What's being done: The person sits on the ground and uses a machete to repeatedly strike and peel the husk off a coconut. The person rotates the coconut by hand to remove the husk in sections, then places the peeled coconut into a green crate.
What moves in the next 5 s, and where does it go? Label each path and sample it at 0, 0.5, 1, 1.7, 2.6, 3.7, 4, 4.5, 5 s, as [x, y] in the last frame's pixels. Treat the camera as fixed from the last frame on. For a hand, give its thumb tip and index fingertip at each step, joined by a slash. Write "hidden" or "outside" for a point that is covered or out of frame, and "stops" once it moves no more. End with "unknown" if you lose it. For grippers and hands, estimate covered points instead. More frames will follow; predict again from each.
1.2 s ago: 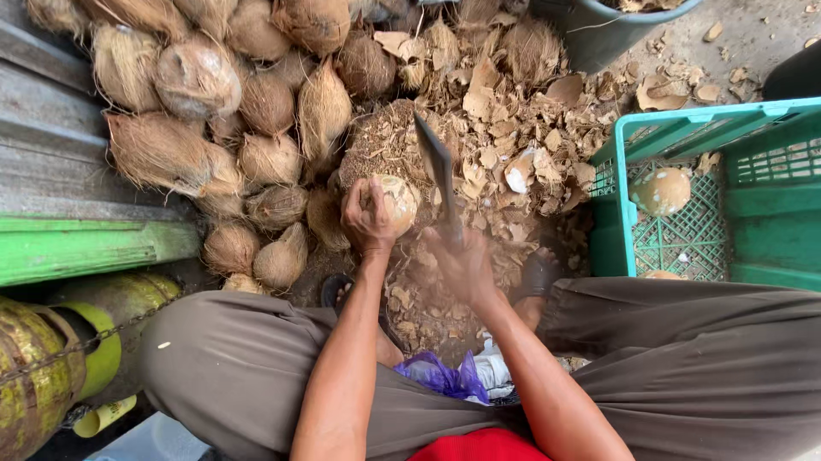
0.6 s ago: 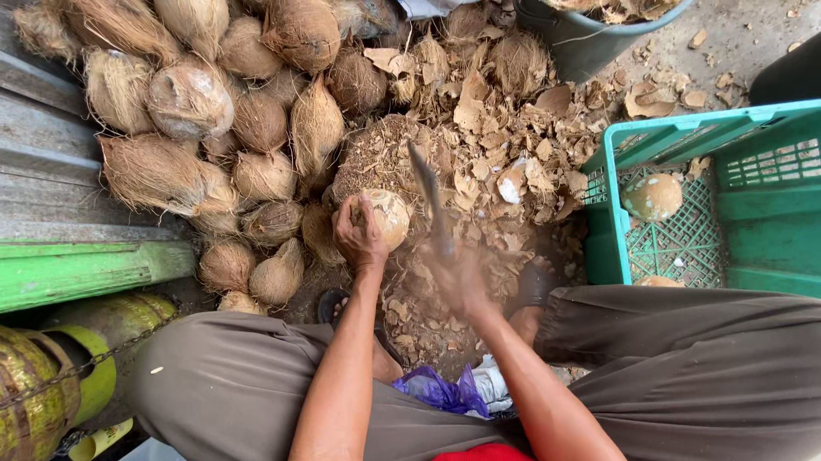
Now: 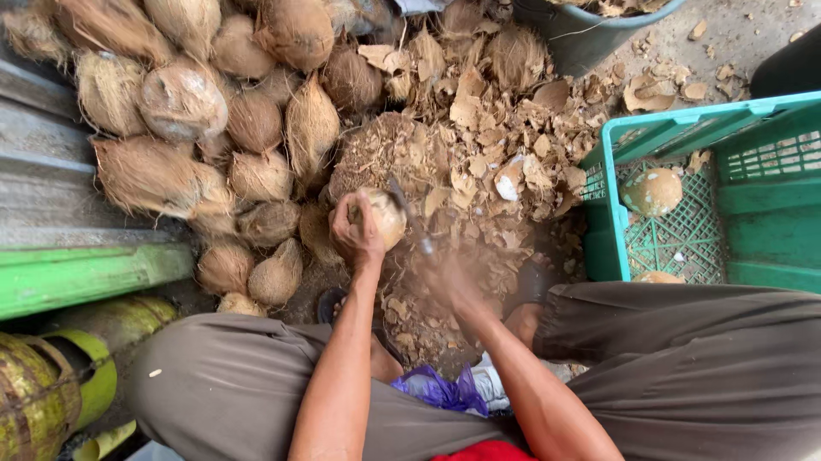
dark steel machete: [416, 228] [419, 226] [435, 214] [435, 201] [413, 212] [428, 221] [436, 201] [421, 216] [423, 225]
left hand: [356, 196]/[353, 199] [354, 188]/[360, 205] [352, 188]/[353, 199] [372, 188]/[351, 194] [350, 186]/[351, 187] [359, 194]/[352, 194] [356, 197]/[350, 198] [358, 194]/[357, 195] [357, 204]/[354, 203]
right hand: [419, 260]/[424, 264] [422, 254]/[428, 270] [421, 252]/[425, 263] [429, 241]/[439, 236] [409, 245]/[410, 244] [415, 254]/[422, 262] [428, 251]/[434, 273] [417, 258]/[432, 271] [423, 261]/[436, 276]

